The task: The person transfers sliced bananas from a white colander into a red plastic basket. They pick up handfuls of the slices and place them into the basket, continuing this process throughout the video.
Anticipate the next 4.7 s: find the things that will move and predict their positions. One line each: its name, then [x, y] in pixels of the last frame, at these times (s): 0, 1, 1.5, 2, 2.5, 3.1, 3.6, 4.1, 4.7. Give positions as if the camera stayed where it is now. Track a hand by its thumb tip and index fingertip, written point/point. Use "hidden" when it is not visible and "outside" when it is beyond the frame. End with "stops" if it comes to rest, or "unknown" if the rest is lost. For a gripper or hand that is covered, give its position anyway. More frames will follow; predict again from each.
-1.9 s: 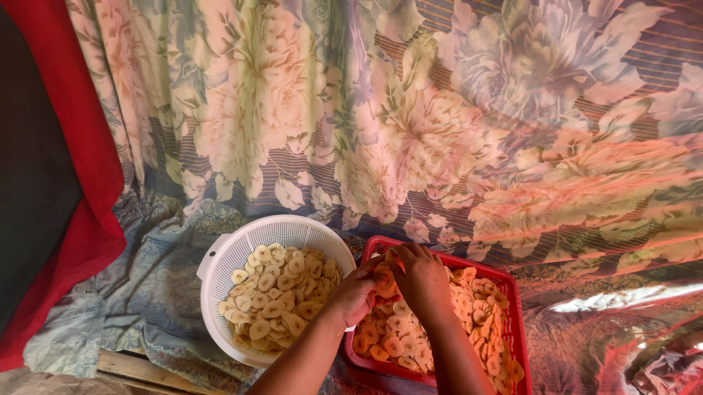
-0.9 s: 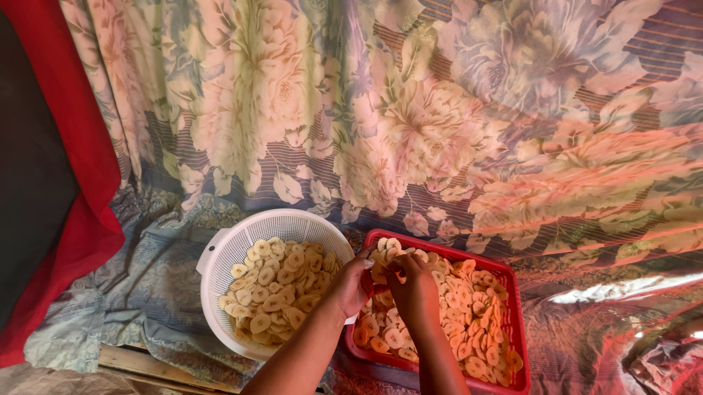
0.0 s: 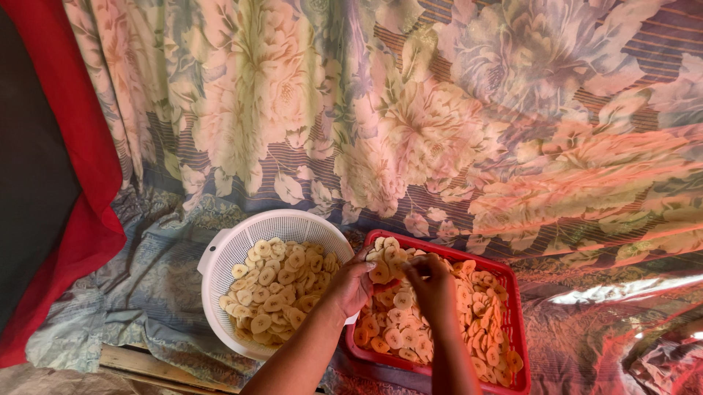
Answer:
right hand: [407, 266]/[411, 264] [421, 260]/[426, 250] [395, 268]/[401, 263] [396, 253]/[401, 249] [410, 252]/[413, 247] [430, 245]/[431, 249] [417, 249]/[419, 246] [410, 257]/[411, 251] [412, 258]/[416, 254]

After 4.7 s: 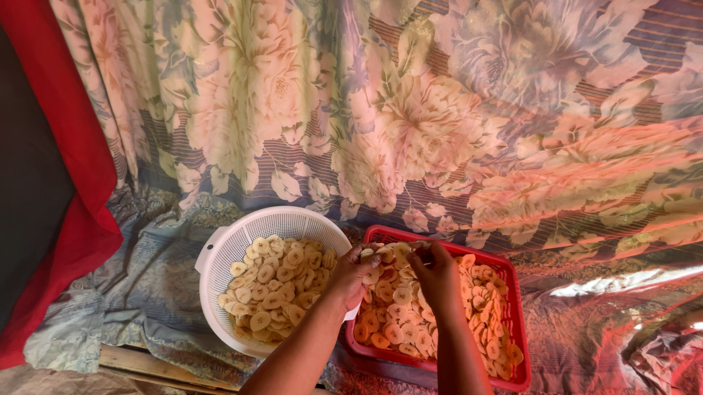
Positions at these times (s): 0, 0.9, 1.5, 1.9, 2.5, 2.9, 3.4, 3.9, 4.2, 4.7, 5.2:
handful of banana slices: [373, 263] [372, 263] [375, 260] [382, 259] [392, 267] [409, 279] [397, 274] [406, 280] hidden hidden hidden
left hand: [379, 257]/[380, 248] [362, 253]/[373, 237] [369, 257]/[378, 235] [374, 252]/[384, 231] [385, 255]/[399, 241] [402, 266]/[419, 258] [388, 258]/[400, 245] [394, 261]/[403, 245] [407, 277]/[396, 227] [303, 273]/[312, 241] [291, 270]/[306, 250]
right hand: [410, 254]/[413, 250] [381, 272]/[385, 255] [385, 278]/[391, 266] [453, 273]/[456, 261] [430, 286]/[433, 283] [414, 289]/[419, 274] [418, 301]/[421, 296] [408, 286]/[410, 278] [448, 284]/[447, 284] [465, 286]/[466, 287] [453, 290]/[452, 291]

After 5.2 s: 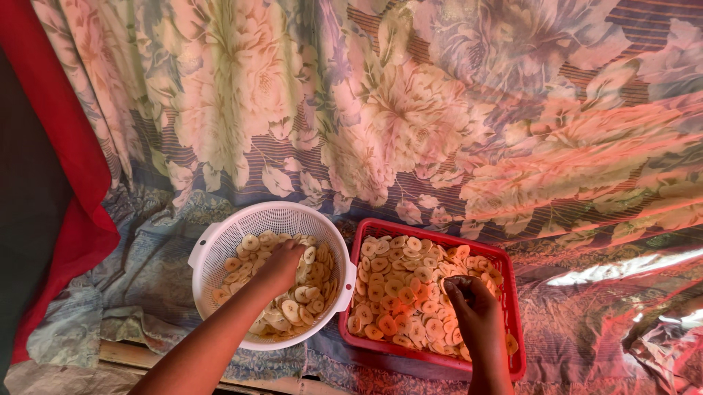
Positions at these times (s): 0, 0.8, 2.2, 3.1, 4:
handful of banana slices: hidden [287, 258] [423, 259] [431, 279] [408, 287]
left hand: [289, 268]/[304, 248] [289, 251]/[296, 242] [419, 264]/[422, 243] [431, 278]/[432, 277] [413, 280]/[424, 259]
right hand: [450, 285]/[449, 285] [408, 288]/[407, 285] [444, 274]/[445, 259] [444, 280]/[448, 269] [422, 290]/[428, 278]

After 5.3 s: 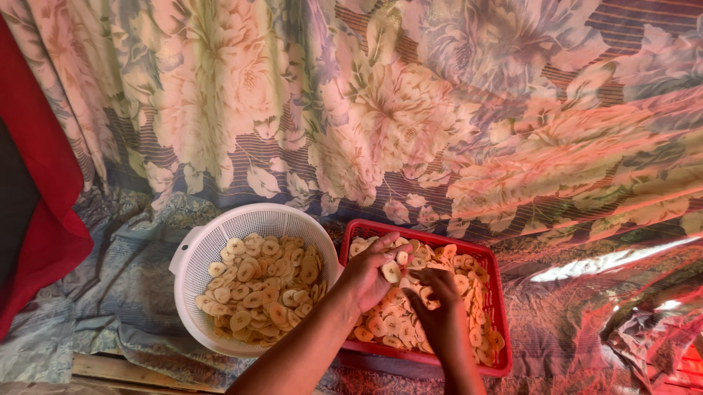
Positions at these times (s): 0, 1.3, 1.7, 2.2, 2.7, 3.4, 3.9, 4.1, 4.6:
handful of banana slices: [394, 267] [386, 267] [407, 285] hidden hidden hidden hidden hidden hidden
left hand: [391, 253]/[397, 234] [376, 232]/[394, 228] [391, 249]/[413, 240] [297, 279]/[283, 255] [279, 259]/[278, 249] [370, 273]/[373, 259] [369, 267]/[372, 252] [364, 261]/[369, 251] [373, 274]/[379, 251]
right hand: [406, 292]/[409, 274] [475, 287]/[481, 283] [410, 287]/[413, 275] [461, 288]/[467, 274] [431, 291]/[433, 281] [399, 288]/[398, 282] [444, 289]/[440, 273] [465, 292]/[462, 275] [439, 287]/[440, 274]

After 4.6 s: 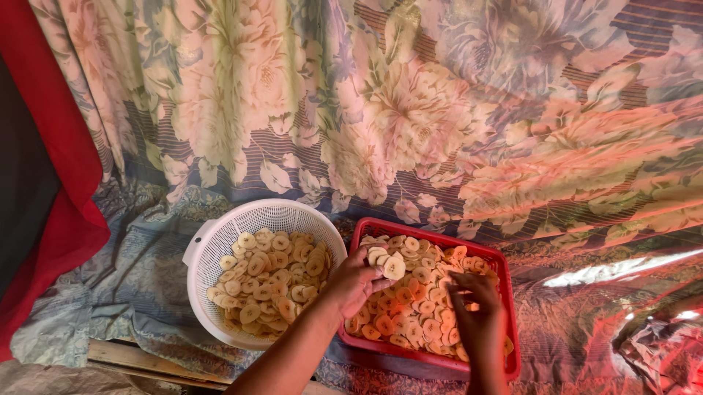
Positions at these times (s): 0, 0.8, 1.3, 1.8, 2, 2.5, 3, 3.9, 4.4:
handful of banana slices: [387, 263] [390, 267] [400, 280] [400, 274] [393, 270] [400, 281] [404, 280] [411, 274] [428, 261]
left hand: [381, 270]/[388, 248] [391, 272]/[393, 253] [401, 285]/[405, 265] [407, 279]/[404, 262] [402, 277]/[397, 262] [410, 285]/[410, 272] [398, 280]/[411, 270] [402, 275]/[403, 271] [421, 261]/[423, 254]
right hand: [448, 285]/[450, 272] [453, 281]/[455, 273] [446, 283]/[440, 282] [430, 291]/[430, 282] [447, 292]/[447, 286] [446, 290]/[442, 283] [412, 296]/[413, 279] [430, 284]/[425, 283] [439, 262]/[438, 251]

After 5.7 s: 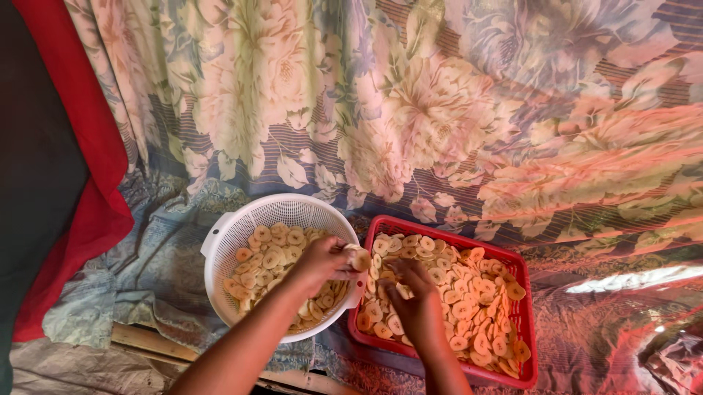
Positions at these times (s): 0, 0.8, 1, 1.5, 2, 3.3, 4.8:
handful of banana slices: [357, 258] [379, 257] [390, 265] [379, 251] [397, 267] hidden hidden
handful of banana slices: hidden hidden hidden hidden hidden [319, 229] [418, 247]
left hand: [351, 252]/[352, 248] [369, 254]/[375, 251] [381, 261]/[386, 257] [372, 249]/[375, 245] [387, 259]/[392, 258] [328, 242]/[327, 230] [412, 257]/[419, 235]
right hand: [384, 282]/[389, 264] [415, 274]/[415, 270] [401, 273]/[406, 264] [419, 281]/[420, 274] [419, 281]/[420, 278] [428, 279]/[425, 275] [452, 259]/[456, 253]

